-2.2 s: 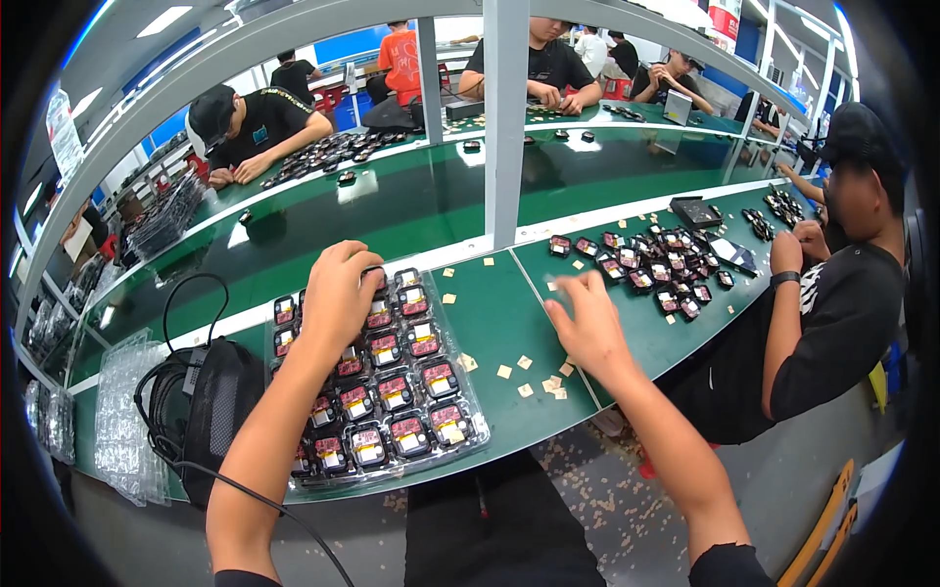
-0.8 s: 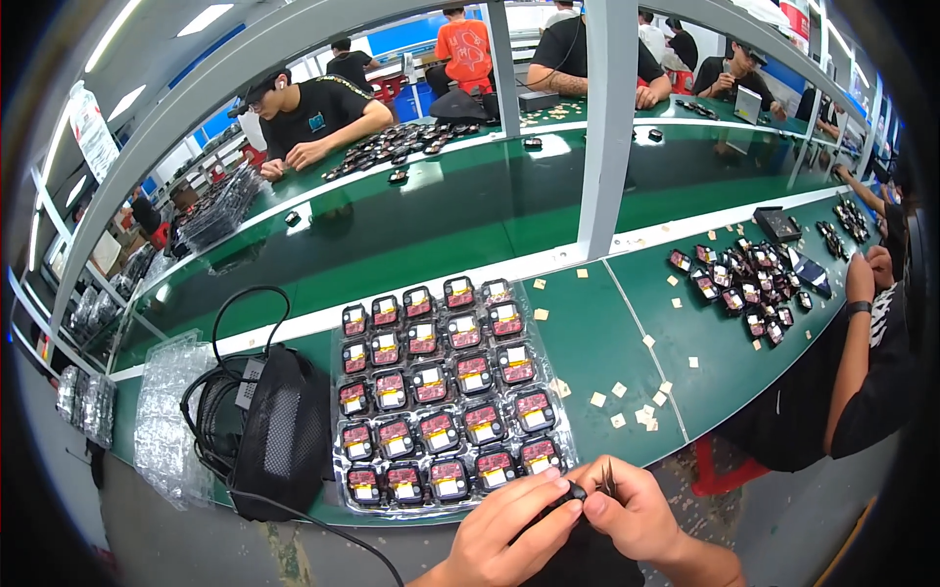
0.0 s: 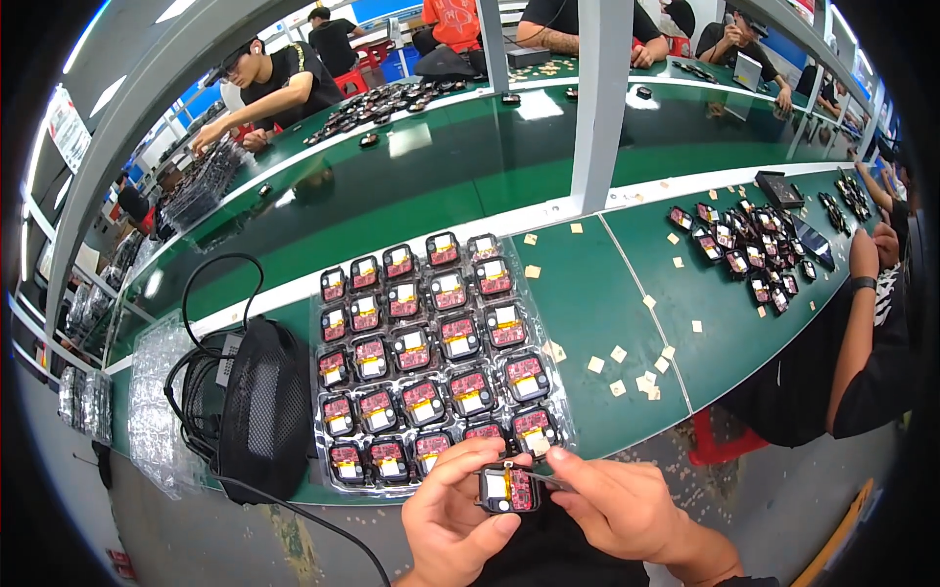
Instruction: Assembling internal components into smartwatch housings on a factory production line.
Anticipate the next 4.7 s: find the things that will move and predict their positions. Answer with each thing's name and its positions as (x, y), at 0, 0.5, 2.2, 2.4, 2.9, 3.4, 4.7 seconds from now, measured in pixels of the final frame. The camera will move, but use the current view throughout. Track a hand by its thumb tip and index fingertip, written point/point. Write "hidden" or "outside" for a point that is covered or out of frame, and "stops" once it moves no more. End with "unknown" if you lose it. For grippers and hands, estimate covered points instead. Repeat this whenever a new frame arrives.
metal tweezers: (546, 478) (527, 486) (620, 347) (619, 347) (618, 347) (604, 388) (606, 394)
black smartwatch housing: (508, 489) (506, 502) (458, 290) (463, 222) (471, 236) (489, 236) (489, 236)
left hand: (515, 514)/(489, 447) (516, 531)/(490, 464) (454, 284)/(459, 256) (461, 216)/(459, 198) (473, 234)/(469, 214) (478, 511)/(475, 502) (168, 454)/(160, 460)
right hand: (553, 495)/(552, 452) (559, 492)/(552, 478) (626, 358)/(622, 350) (625, 359)/(621, 349) (623, 357)/(623, 342) (627, 390)/(629, 360) unknown

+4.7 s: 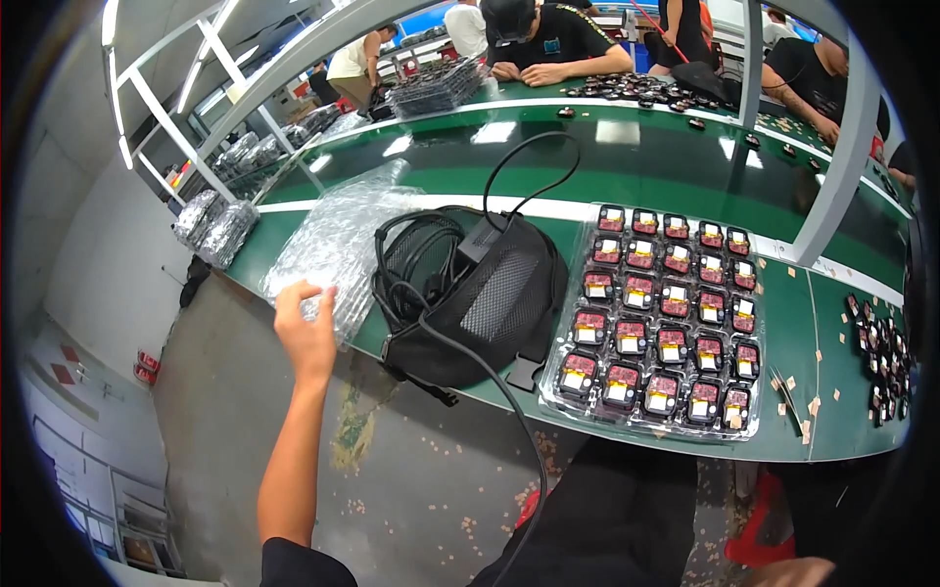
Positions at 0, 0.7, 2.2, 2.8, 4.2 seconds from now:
metal tweezers: (787, 401) (787, 401) hidden (826, 387) (801, 286)
clear plastic tray: (335, 249) (624, 283) (673, 327) (660, 322) (660, 322)
left hand: (330, 291)/(317, 293) (632, 502)/(661, 493) (623, 445)/(631, 387) (369, 418)/(397, 424) (652, 490)/(654, 478)

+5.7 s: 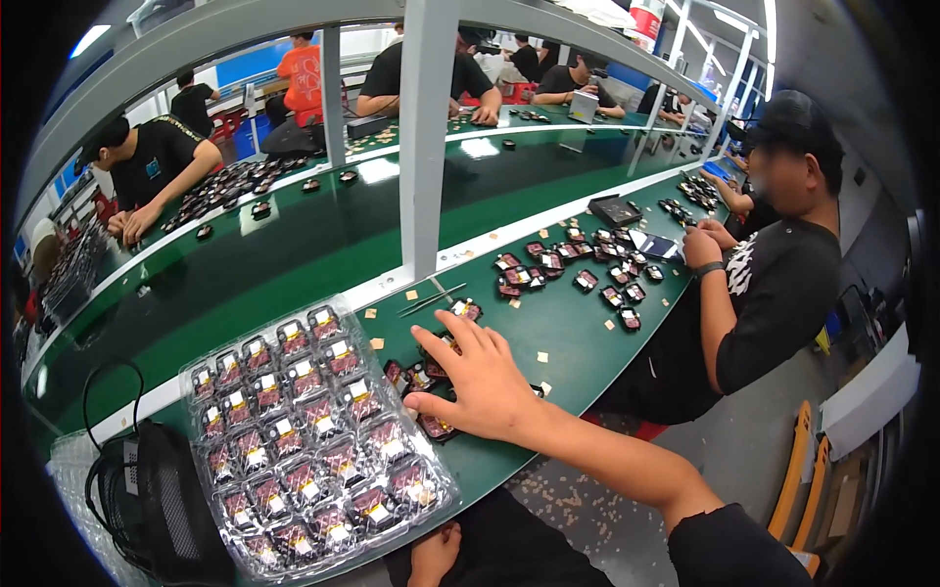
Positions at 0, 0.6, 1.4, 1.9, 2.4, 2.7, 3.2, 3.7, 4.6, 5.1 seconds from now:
metal tweezers: (433, 299) (433, 299) (433, 299) (433, 299) (433, 299) (433, 299) (433, 299) (411, 308) (494, 432) (492, 436)
pile of smartwatch housings: (463, 360) (492, 350) (494, 343) (492, 345) (488, 344) (487, 343) (468, 346) (470, 356) stops
left hand: (459, 528)/(454, 527) (456, 526)/(451, 523) (454, 525)/(450, 522) (455, 526)/(448, 519) (452, 525)/(447, 518) (453, 526)/(447, 519) (456, 524)/(451, 519) (462, 517)/(458, 511) (458, 521)/(452, 508) (468, 526)/(464, 521)
right hand: (415, 399)/(424, 328) (598, 286)/(617, 267) (548, 230)/(563, 216) (493, 283)/(496, 256) (537, 264)/(544, 233) (550, 298)/(547, 269) (498, 344)/(518, 298) (430, 301)/(430, 288) (497, 445)/(494, 407) (489, 441)/(488, 397)

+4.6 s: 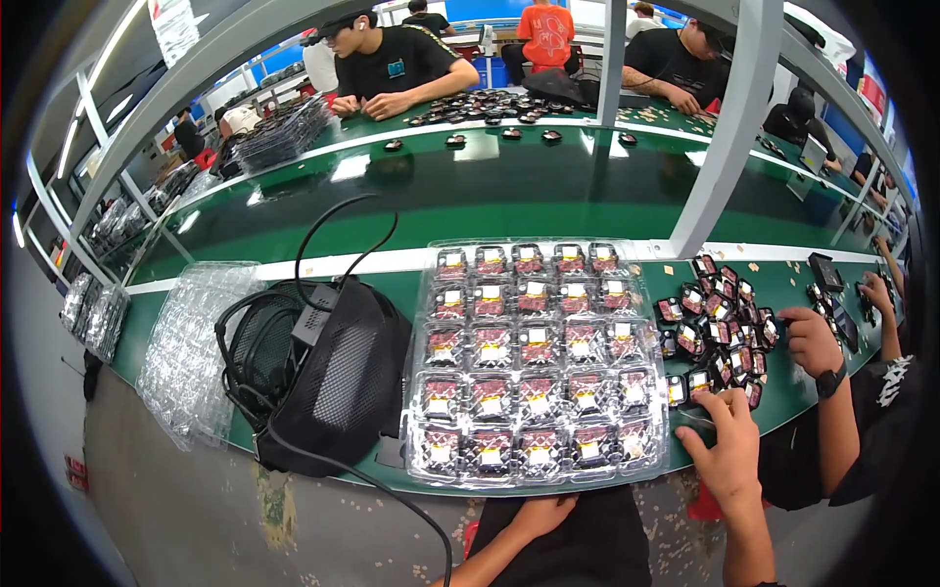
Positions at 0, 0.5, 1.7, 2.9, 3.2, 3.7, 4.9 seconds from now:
metal tweezers: (696, 420) (702, 418) (666, 490) (637, 514) (637, 512) (630, 509) (632, 519)
black smartwatch housing: (701, 384) (693, 395) (615, 540) (609, 532) (612, 531) (603, 527) hidden
left hand: (576, 495)/(577, 481) (581, 504)/(580, 498) (633, 573)/(606, 512) (618, 563)/(586, 505) (621, 563)/(591, 504) (616, 554)/(585, 501) unknown
right hand: (682, 436)/(701, 399) (680, 428)/(703, 387) (641, 529)/(640, 488) (634, 528)/(639, 513) (636, 527)/(641, 512) (636, 520)/(639, 510) (635, 529)/(640, 517)

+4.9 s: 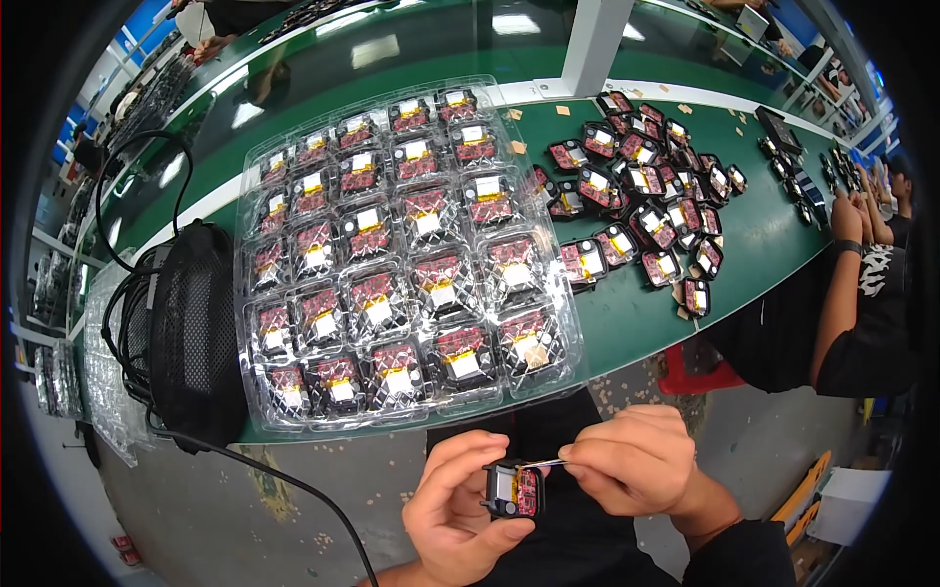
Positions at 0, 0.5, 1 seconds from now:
metal tweezers: (546, 464) (542, 465) (572, 466)
right hand: (569, 460)/(568, 449) (574, 461)/(571, 455) (569, 479)/(576, 453)

